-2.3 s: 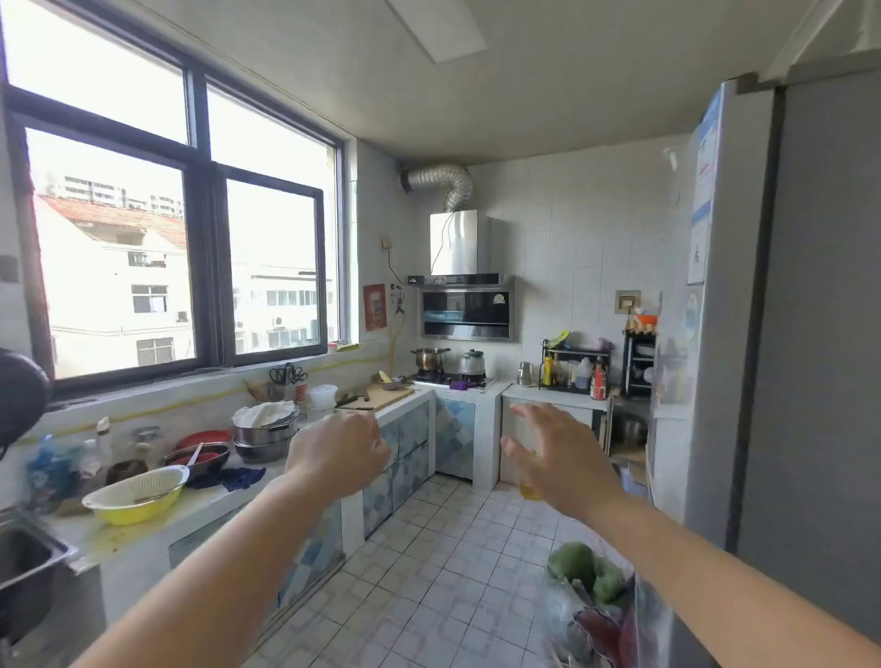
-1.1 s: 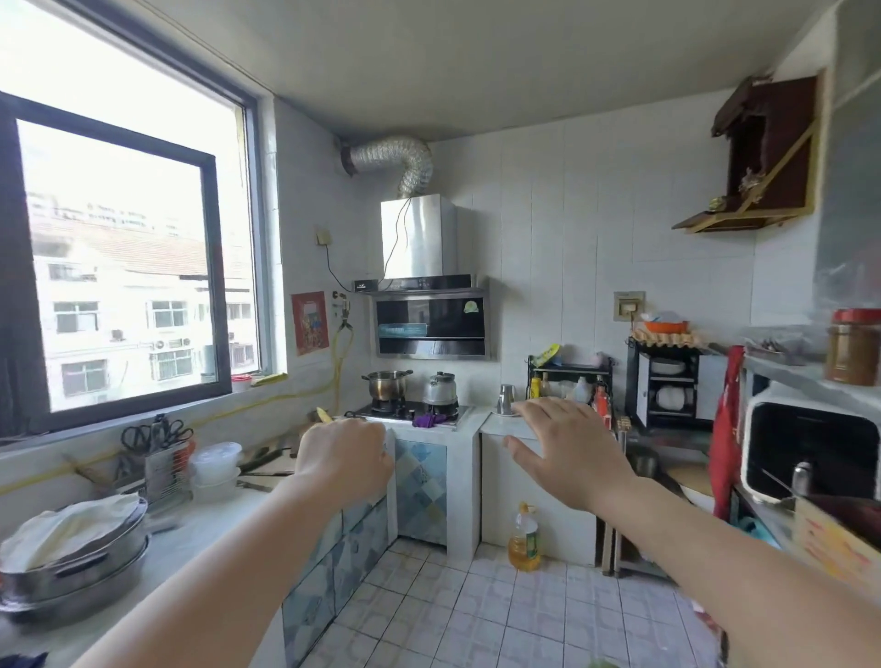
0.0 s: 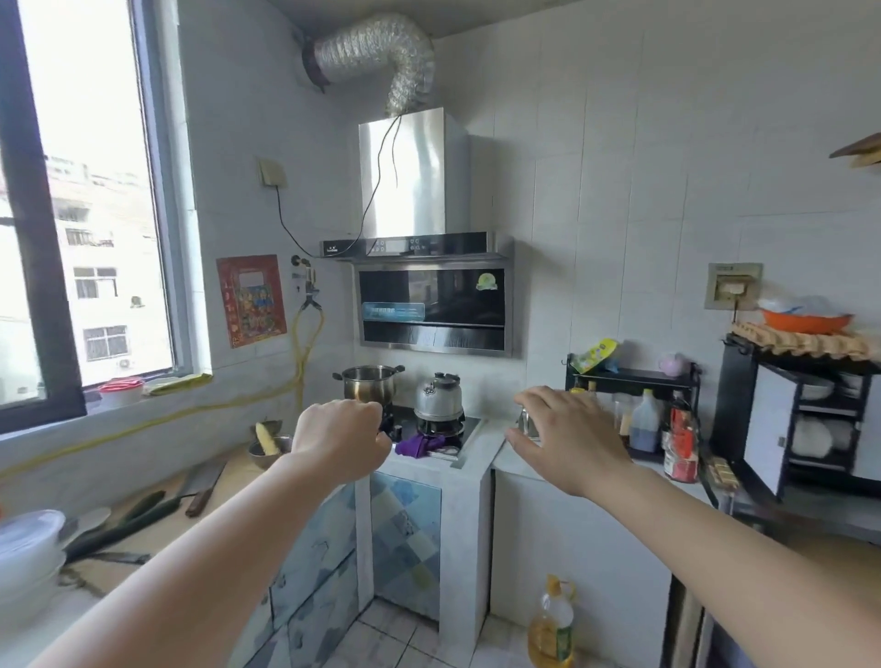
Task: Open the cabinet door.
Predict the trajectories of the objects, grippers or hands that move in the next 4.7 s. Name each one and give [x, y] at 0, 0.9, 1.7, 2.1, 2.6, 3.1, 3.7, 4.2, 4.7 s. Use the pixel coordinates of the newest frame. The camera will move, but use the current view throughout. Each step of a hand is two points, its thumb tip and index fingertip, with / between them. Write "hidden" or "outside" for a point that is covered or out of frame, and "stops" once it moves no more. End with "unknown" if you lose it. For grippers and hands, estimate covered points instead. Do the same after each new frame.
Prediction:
blue patterned cabinet door: [253, 609] [253, 609] [253, 609] [253, 609] [253, 609] [215, 635] [220, 667] outside outside
blue patterned cabinet door: [321, 537] [321, 537] [321, 537] [321, 537] [321, 537] [321, 543] [354, 529] [374, 538] [378, 544]
left hand: [379, 421]/[369, 425] [350, 425]/[336, 433] [291, 518]/[286, 534] [289, 551]/[283, 567] [268, 586]/[256, 593] [276, 593]/[269, 596] [316, 622]/[302, 638] outside outside
right hand: [506, 423]/[514, 398] [415, 406]/[410, 395] [344, 489]/[334, 486] [320, 526]/[316, 523] [289, 570]/[287, 566] [293, 581]/[289, 577] [358, 588]/[357, 578] [397, 570]/[401, 569] [408, 586]/[409, 582]

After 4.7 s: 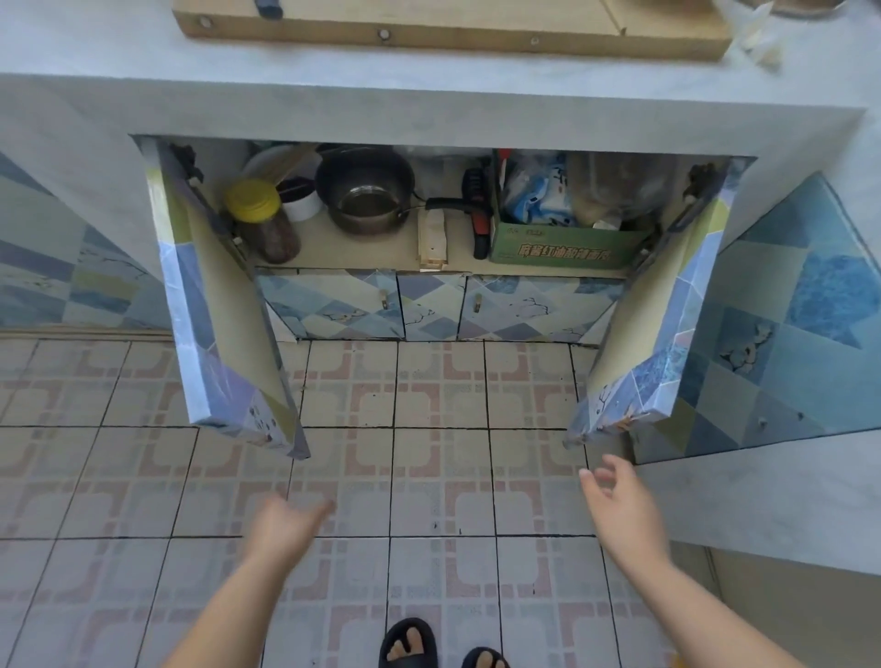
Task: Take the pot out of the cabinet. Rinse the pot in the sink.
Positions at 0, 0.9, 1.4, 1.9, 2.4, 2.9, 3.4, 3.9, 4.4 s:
steel saucepan with black handle: [365, 190] [365, 190] [369, 196] [365, 187] [365, 261] [288, 169] hidden hidden hidden
left hand: [337, 500]/[282, 497] [351, 219]/[341, 232] [334, 190]/[324, 199] [337, 201]/[330, 187] [328, 277]/[327, 267] [232, 240]/[246, 210] unknown
right hand: [582, 470]/[601, 457] [465, 246]/[477, 221] [447, 208]/[463, 183] [446, 200]/[462, 196] [476, 276]/[493, 278] [537, 246]/[555, 251] outside unknown

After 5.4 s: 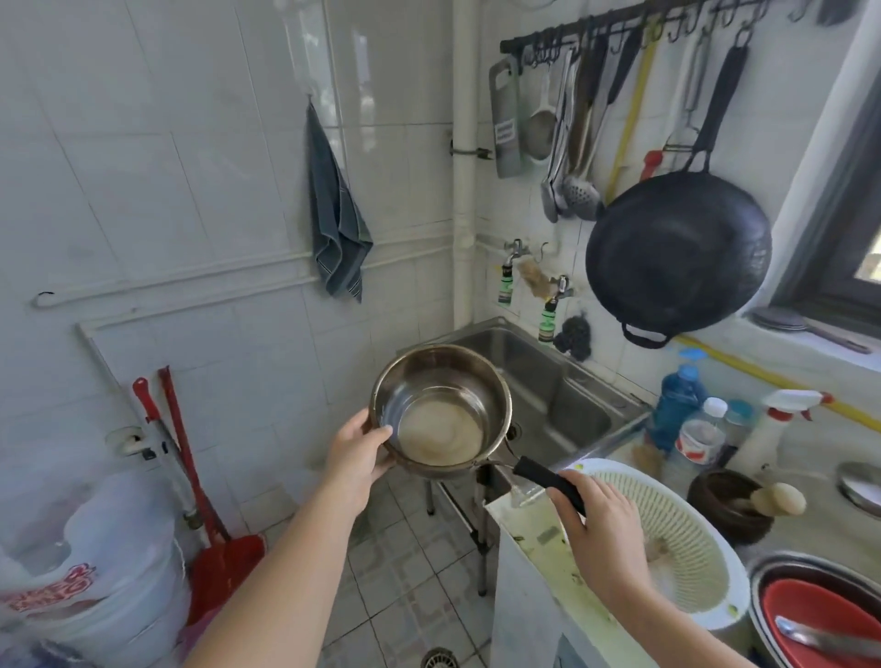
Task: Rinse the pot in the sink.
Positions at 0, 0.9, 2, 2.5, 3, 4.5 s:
steel saucepan with black handle: [440, 410] [475, 348] [510, 349] [518, 348] [512, 352] [511, 346]
left hand: [391, 429]/[392, 403] [472, 385]/[469, 392] [481, 374]/[479, 374] [488, 375]/[486, 373] [481, 376]/[479, 376] [471, 350]/[481, 349]
right hand: [549, 492]/[553, 481] [467, 404]/[473, 403] [547, 270]/[563, 270] [553, 287]/[575, 293] [526, 318]/[531, 317] [539, 326]/[546, 324]

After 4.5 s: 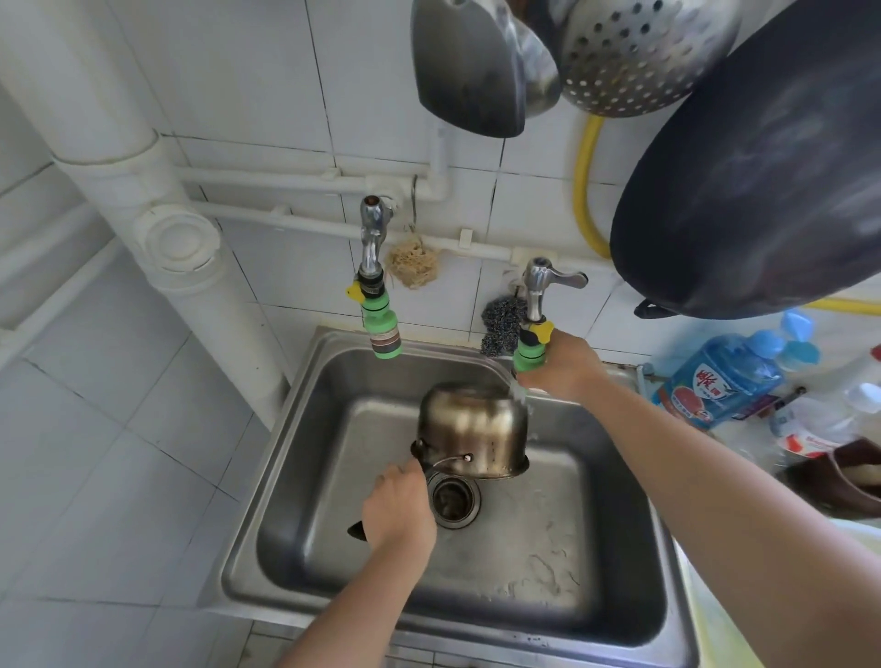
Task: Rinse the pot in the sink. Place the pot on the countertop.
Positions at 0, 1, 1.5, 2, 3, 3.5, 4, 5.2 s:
steel saucepan with black handle: [472, 430] [485, 434] [490, 448] [535, 490] outside hidden hidden hidden
chrome faucet lever: [559, 275] [557, 275] [536, 273] [538, 276] [538, 276] hidden hidden hidden
left hand: [407, 492]/[415, 469] [419, 486]/[431, 477] [417, 497]/[429, 482] [452, 518]/[467, 500] outside outside unknown
right hand: [523, 378]/[531, 365] [528, 318]/[579, 263] [517, 347]/[552, 271] [584, 487]/[626, 428] outside unknown

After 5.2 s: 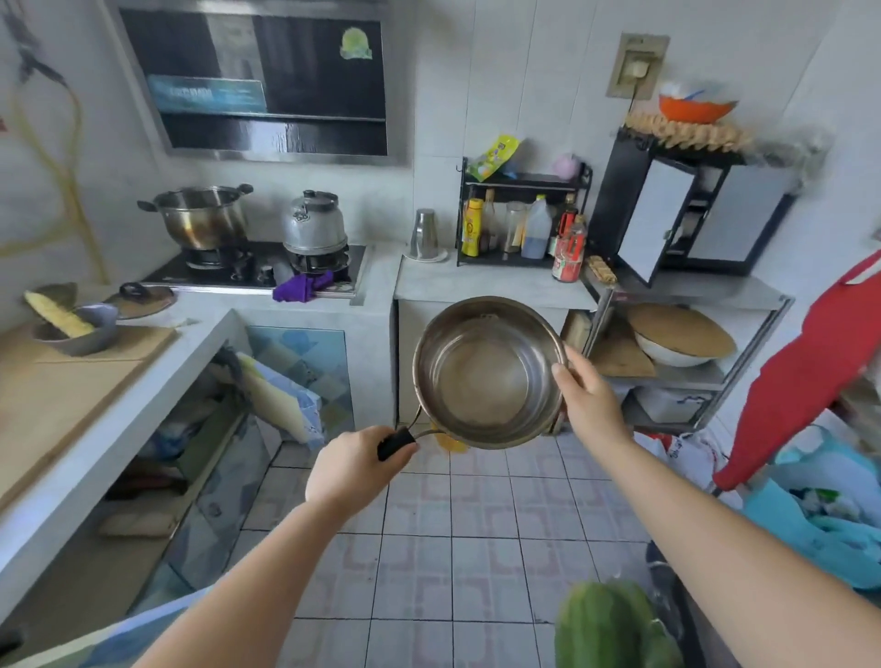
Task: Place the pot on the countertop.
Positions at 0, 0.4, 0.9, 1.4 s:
steel saucepan with black handle: [489, 372] [447, 282] [431, 239] [442, 243]
left hand: [415, 441]/[388, 457] [397, 326]/[383, 335] [392, 266]/[383, 275] [419, 257]/[411, 264]
right hand: [557, 363]/[554, 340] [492, 275]/[494, 263] [464, 239]/[463, 230] [465, 244]/[460, 239]

